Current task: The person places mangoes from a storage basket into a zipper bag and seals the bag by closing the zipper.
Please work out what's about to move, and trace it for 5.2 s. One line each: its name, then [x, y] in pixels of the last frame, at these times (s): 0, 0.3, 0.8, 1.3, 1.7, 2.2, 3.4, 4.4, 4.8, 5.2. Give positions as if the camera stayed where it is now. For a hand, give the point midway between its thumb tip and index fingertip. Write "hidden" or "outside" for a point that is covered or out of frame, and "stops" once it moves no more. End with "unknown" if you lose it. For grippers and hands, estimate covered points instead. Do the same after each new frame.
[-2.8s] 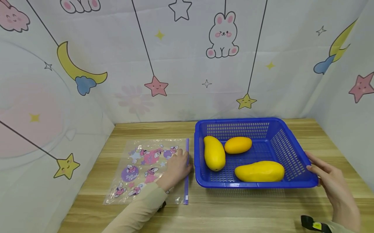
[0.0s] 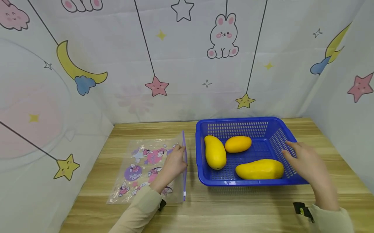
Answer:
clear printed zipper bag: [152, 170] [153, 169] [155, 167] [158, 166] [159, 165] [162, 163] [167, 159] [170, 156] [173, 155] [176, 154]
left hand: [182, 154] [182, 153] [182, 150] [182, 147] [182, 144] [184, 143] [185, 138] [183, 133] [180, 131] [176, 130]
right hand: [278, 145] [267, 145] [252, 141] [235, 141] [222, 141] [204, 141] [188, 137] [193, 136] [196, 137] [199, 138]

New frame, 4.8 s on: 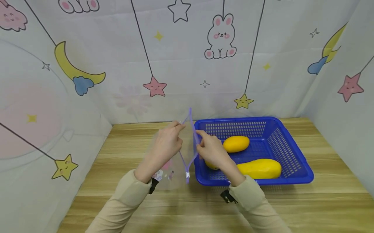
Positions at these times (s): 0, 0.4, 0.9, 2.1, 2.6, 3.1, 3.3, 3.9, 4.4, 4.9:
left hand: [178, 131] [174, 130] [165, 129] [171, 133] stops
right hand: [193, 138] [196, 138] [200, 141] [195, 145] [198, 142] [203, 141] [204, 141] [204, 141] [204, 139] [202, 142]

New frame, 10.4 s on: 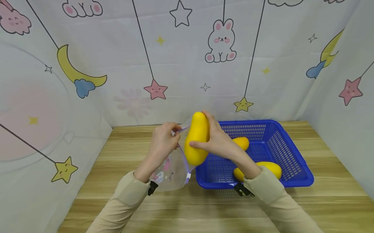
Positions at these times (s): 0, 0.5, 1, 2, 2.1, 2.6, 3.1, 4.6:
long yellow mango: [198, 138] [194, 143] [190, 147] [173, 158] [172, 159] [168, 160] [166, 161] [166, 162]
left hand: [178, 131] [179, 131] [179, 130] [173, 130] [171, 129] [165, 124] [166, 124] [169, 126]
right hand: [194, 126] [189, 129] [187, 131] [199, 140] [202, 140] [214, 138] [223, 143] [241, 172]

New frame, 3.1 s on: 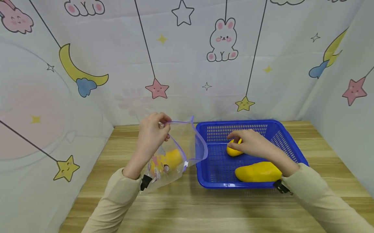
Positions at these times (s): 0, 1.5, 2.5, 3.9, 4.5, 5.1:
long yellow mango: [259, 172] [259, 172] [259, 173] [259, 171] [253, 166] [246, 160]
right hand: [224, 142] [243, 172] [246, 173] [244, 170] [238, 160] [233, 154]

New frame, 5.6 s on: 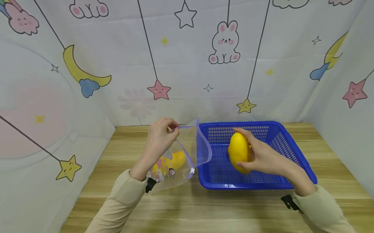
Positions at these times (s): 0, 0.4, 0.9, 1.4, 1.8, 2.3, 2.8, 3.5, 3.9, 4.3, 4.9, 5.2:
long yellow mango: [241, 153] [235, 147] [226, 141] [219, 138] [209, 144] [207, 144] [208, 148] [200, 147] [195, 151] [192, 150] [188, 151] [181, 152]
left hand: [175, 129] [175, 129] [176, 129] [176, 129] [176, 129] [178, 131] [180, 131] stops
right hand: [232, 147] [228, 142] [223, 138] [217, 136] [205, 141] [204, 143] [203, 147] [201, 149] [199, 152] [195, 151] [196, 150] [200, 154]

